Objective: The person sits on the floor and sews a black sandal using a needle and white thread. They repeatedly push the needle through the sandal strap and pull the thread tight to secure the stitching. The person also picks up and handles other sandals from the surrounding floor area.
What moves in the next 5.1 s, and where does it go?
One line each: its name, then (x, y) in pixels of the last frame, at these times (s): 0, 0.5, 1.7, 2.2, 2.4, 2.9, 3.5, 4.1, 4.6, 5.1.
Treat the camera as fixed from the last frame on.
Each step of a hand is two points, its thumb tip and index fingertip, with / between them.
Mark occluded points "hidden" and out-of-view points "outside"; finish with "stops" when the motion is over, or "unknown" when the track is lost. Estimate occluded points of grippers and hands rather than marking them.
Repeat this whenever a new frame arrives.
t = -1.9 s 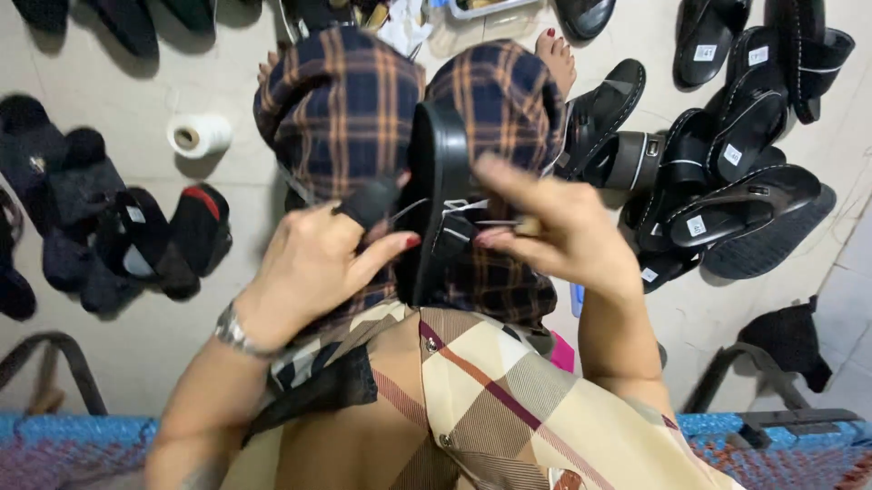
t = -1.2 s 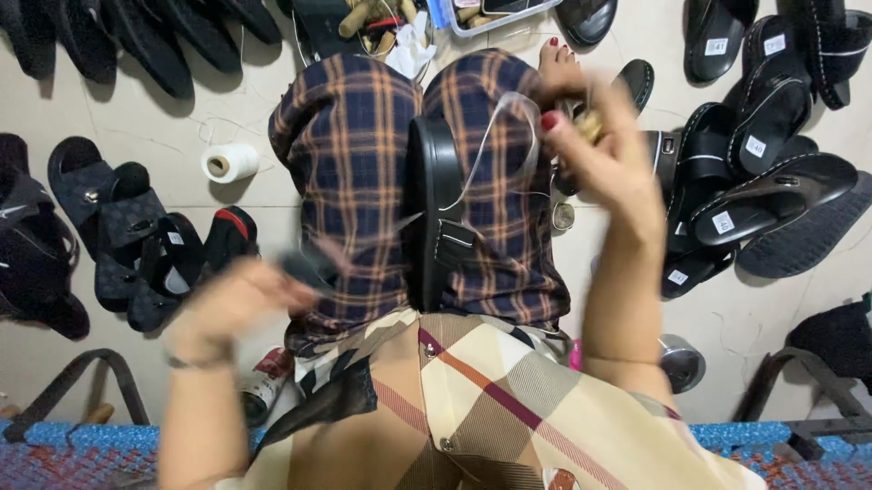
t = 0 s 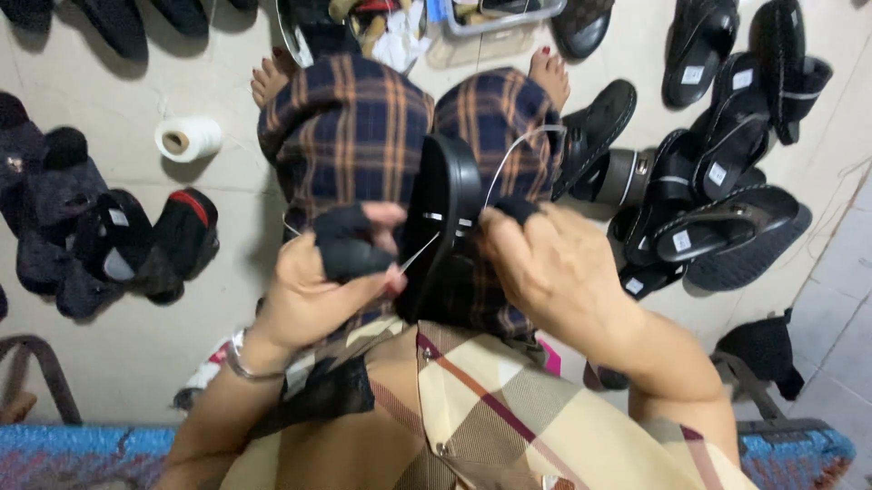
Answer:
wooden-handled stitching needle: (488, 229) hidden hidden hidden hidden hidden (546, 234) (520, 245) (844, 225) (782, 211)
length of white thread: (504, 161) (506, 159) (502, 166) (497, 171) (500, 170) (500, 170) (485, 213) (488, 214) (519, 219) (497, 217)
left hand: (397, 261)/(384, 231) (422, 249)/(417, 246) (393, 226)/(333, 198) (412, 228)/(410, 208) (411, 236)/(410, 222) (447, 248)/(406, 228) (467, 256)/(444, 188) (477, 253)/(428, 215) (177, 163)/(109, 147) (389, 314)/(405, 279)
right hand: (483, 234)/(491, 215) (494, 237)/(475, 218) (490, 220)/(469, 210) (491, 245)/(468, 222) (492, 243)/(466, 222) (515, 247)/(470, 225) (494, 224)/(521, 203) (496, 241)/(501, 233) (822, 187)/(856, 176) (752, 195)/(776, 143)

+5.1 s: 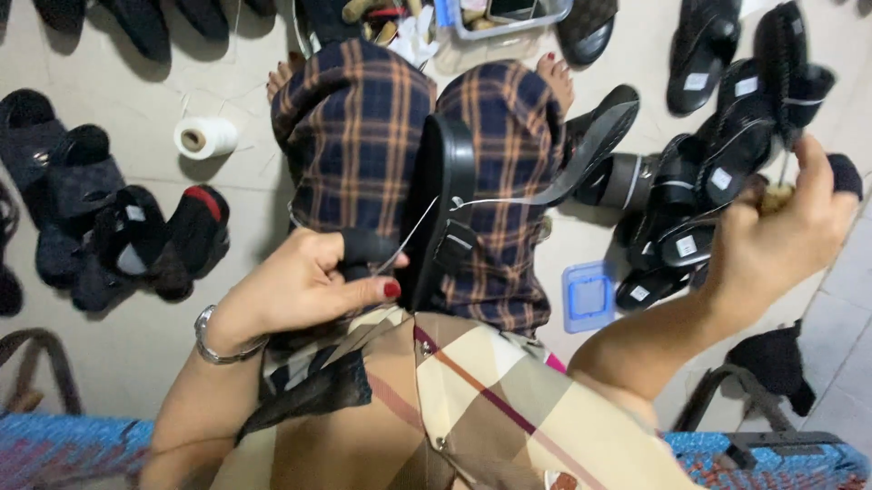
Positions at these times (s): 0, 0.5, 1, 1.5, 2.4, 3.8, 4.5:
black sandal with partly stitched sole: (440, 208) (442, 215) (422, 221) (430, 204) (449, 193) (446, 198) (443, 190)
wooden-handled stitching needle: (777, 196) (571, 181) (443, 193) (591, 183) (508, 204) (550, 231) (531, 246)
length of white thread: (497, 201) (471, 209) (419, 172) (471, 189) (499, 179) (483, 209) (480, 203)
left hand: (392, 293)/(408, 262) (439, 219)/(390, 203) (454, 283)/(408, 261) (271, 269)/(283, 214) (438, 233)/(427, 128) (439, 242)/(402, 173) (456, 231)/(426, 162)
right hand: (747, 183)/(767, 129) (538, 178)/(526, 190) (415, 184)/(428, 104) (556, 195)/(555, 155) (508, 218)/(465, 182) (513, 231)/(536, 199) (541, 249)/(510, 240)

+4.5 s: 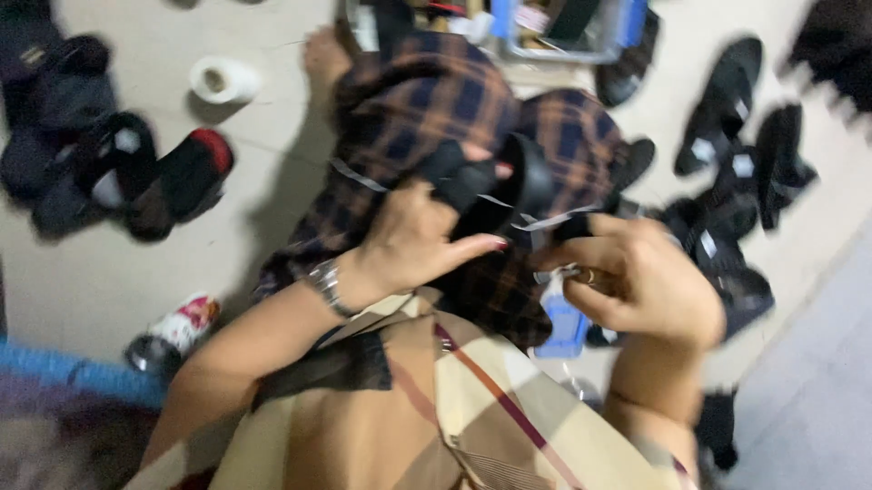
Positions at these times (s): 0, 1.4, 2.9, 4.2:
black sandal with partly stitched sole: (501, 201) (503, 222) (519, 219) (503, 215)
wooden-handled stitching needle: (579, 275) hidden (595, 233) (640, 303)
length of white thread: (538, 223) (456, 188) (586, 192) (552, 232)
left hand: (504, 244)/(497, 171) (240, 104)/(206, 108) (510, 254)/(542, 142) (517, 246)/(494, 194)

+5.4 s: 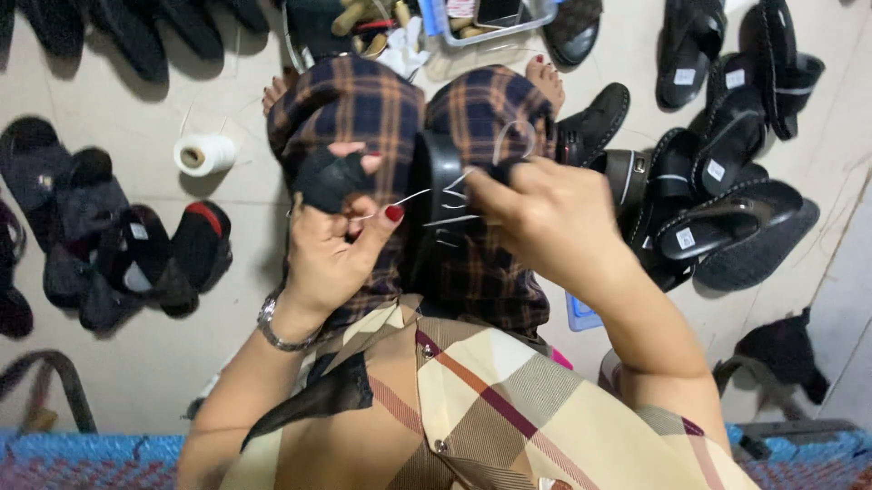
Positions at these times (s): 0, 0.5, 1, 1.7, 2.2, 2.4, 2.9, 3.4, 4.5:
wooden-handled stitching needle: (484, 216) (788, 223) (575, 156) (606, 127) (639, 13) (582, 5) (586, 28) (544, 41) (540, 37)
length of white thread: (452, 188) (494, 189) (421, 171) (420, 193) (470, 169) stops
black thong sandal with white stitching and size 40 sticker: (590, 132) (590, 132) (590, 132) (578, 149) outside outside outside outside outside
right hand: (493, 192)/(473, 171) (776, 208)/(769, 201) (548, 164)/(533, 172) (600, 120)/(625, 114) outside outside outside (483, 29)/outside (488, 20)/outside

